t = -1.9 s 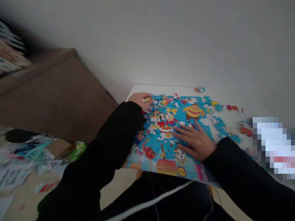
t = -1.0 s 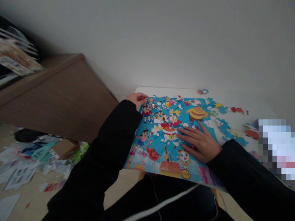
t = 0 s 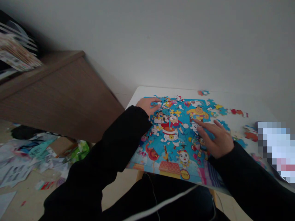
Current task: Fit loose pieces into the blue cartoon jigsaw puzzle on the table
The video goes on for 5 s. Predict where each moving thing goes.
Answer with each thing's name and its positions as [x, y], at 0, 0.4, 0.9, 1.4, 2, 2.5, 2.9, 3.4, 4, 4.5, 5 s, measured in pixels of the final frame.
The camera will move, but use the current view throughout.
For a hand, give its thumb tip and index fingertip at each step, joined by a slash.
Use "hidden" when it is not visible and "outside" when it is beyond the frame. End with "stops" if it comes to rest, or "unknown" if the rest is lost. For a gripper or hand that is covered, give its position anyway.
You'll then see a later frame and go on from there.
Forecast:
small blue and white puzzle piece: hidden hidden hidden [181, 128] [181, 127] [185, 131] [183, 133] [175, 138] [175, 136] stops
left hand: [159, 107]/[160, 102] [146, 107]/[146, 102] [148, 105]/[147, 96] [182, 131]/[182, 125] [182, 129]/[181, 124] [182, 134]/[184, 127] [178, 129]/[179, 126] [177, 145]/[173, 135] [171, 140]/[170, 132] stops
right hand: [199, 128]/[194, 120] [200, 126]/[199, 117] [203, 124]/[202, 115] [194, 136]/[183, 126] [194, 137]/[183, 128] [192, 136]/[186, 124] [189, 137]/[185, 131] [182, 142]/[177, 135] [184, 141]/[178, 136] stops

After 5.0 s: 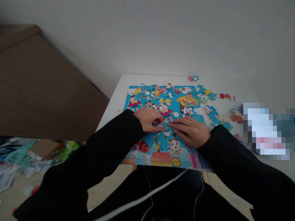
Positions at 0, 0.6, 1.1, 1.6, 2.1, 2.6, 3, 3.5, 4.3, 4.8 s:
small blue and white puzzle piece: [165, 125] [164, 126] [164, 127] [165, 127] [165, 127] [153, 110] hidden hidden hidden hidden
joined puzzle section with red-shirted boy: [165, 109] [165, 109] [165, 109] [165, 109] [165, 109] [165, 109] [165, 109] [165, 109] [163, 107] [158, 109]
left hand: [162, 129]/[162, 123] [159, 128]/[165, 124] [163, 132]/[166, 123] [168, 136]/[162, 125] [166, 135]/[163, 124] [156, 113]/[148, 111] [150, 109]/[147, 94] [146, 119]/[148, 96] [143, 115]/[149, 111] [143, 113]/[150, 109]
right hand: [175, 130]/[168, 125] [176, 129]/[168, 125] [176, 130]/[169, 125] [175, 130]/[169, 126] [176, 130]/[169, 126] [176, 130]/[169, 127] [180, 125]/[171, 117] [166, 121]/[164, 100] [166, 117]/[166, 96] [166, 108]/[166, 99]

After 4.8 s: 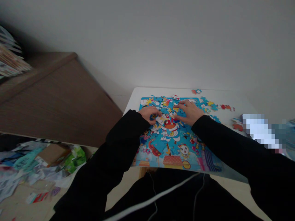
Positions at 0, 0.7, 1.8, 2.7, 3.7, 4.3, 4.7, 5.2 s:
joined puzzle section with red-shirted boy: [167, 117] [162, 113] [171, 114] [174, 117] [170, 118] stops
left hand: [154, 120]/[160, 117] [154, 115]/[160, 112] [164, 108]/[170, 108] [171, 112]/[171, 111] [157, 114]/[156, 100] [155, 111]/[156, 104] [156, 114]/[155, 111] [168, 121]/[168, 112]
right hand: [174, 116]/[173, 108] [168, 113]/[168, 111] [177, 117]/[172, 115] [180, 115]/[174, 110] [164, 105]/[156, 99] [165, 105]/[163, 104] [170, 106]/[170, 105] [179, 113]/[176, 105]

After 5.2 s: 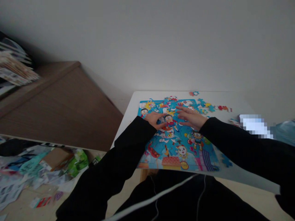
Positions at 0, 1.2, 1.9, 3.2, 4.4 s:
joined puzzle section with red-shirted boy: [169, 119] [161, 115] [170, 109] [147, 113] [152, 110]
left hand: [167, 123]/[167, 114] [158, 113]/[155, 104] [148, 112]/[147, 104] [144, 110]/[145, 103] [150, 112]/[148, 104]
right hand: [176, 115]/[174, 107] [166, 114]/[167, 110] [170, 107]/[173, 108] [149, 112]/[150, 108] [163, 106]/[161, 100]

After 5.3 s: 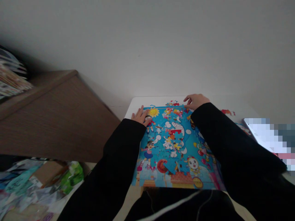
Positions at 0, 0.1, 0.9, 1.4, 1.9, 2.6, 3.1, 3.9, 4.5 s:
blue and orange puzzle piece: [177, 112] [177, 112] [176, 113] [175, 105] [172, 113] [170, 114] [170, 111] stops
left hand: [150, 118]/[148, 109] [150, 118]/[148, 109] [161, 126]/[164, 116] [159, 124]/[159, 125] [159, 124]/[158, 126] [159, 124]/[159, 125] [159, 124]/[158, 125] [159, 125]/[160, 125] [158, 127]/[161, 122]
right hand: [185, 106]/[184, 102] [184, 106]/[183, 102] [172, 119]/[172, 113] [176, 102]/[173, 100] [169, 117]/[174, 110] [168, 122]/[168, 112] [174, 115]/[172, 108] [171, 116]/[171, 110] [174, 124]/[180, 118]

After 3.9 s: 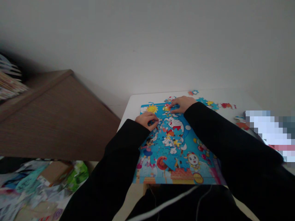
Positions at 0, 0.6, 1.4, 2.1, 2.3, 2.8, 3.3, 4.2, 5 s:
multicolored puzzle piece: hidden hidden hidden [157, 130] [159, 127] [165, 120] [164, 120] [150, 150] [145, 157]
left hand: [158, 122]/[159, 122] [158, 124]/[160, 119] [155, 123]/[156, 115] [151, 127]/[151, 112] [150, 127]/[151, 112] [150, 127]/[151, 112] [148, 117]/[146, 110] [147, 117]/[146, 112] [151, 120]/[149, 108]
right hand: [170, 112]/[170, 107] [174, 121]/[179, 115] [181, 126]/[179, 121] [160, 133]/[154, 129] [160, 133]/[159, 133] [163, 121]/[164, 120] [163, 123]/[160, 118] [150, 156]/[146, 153] [145, 163]/[141, 156]

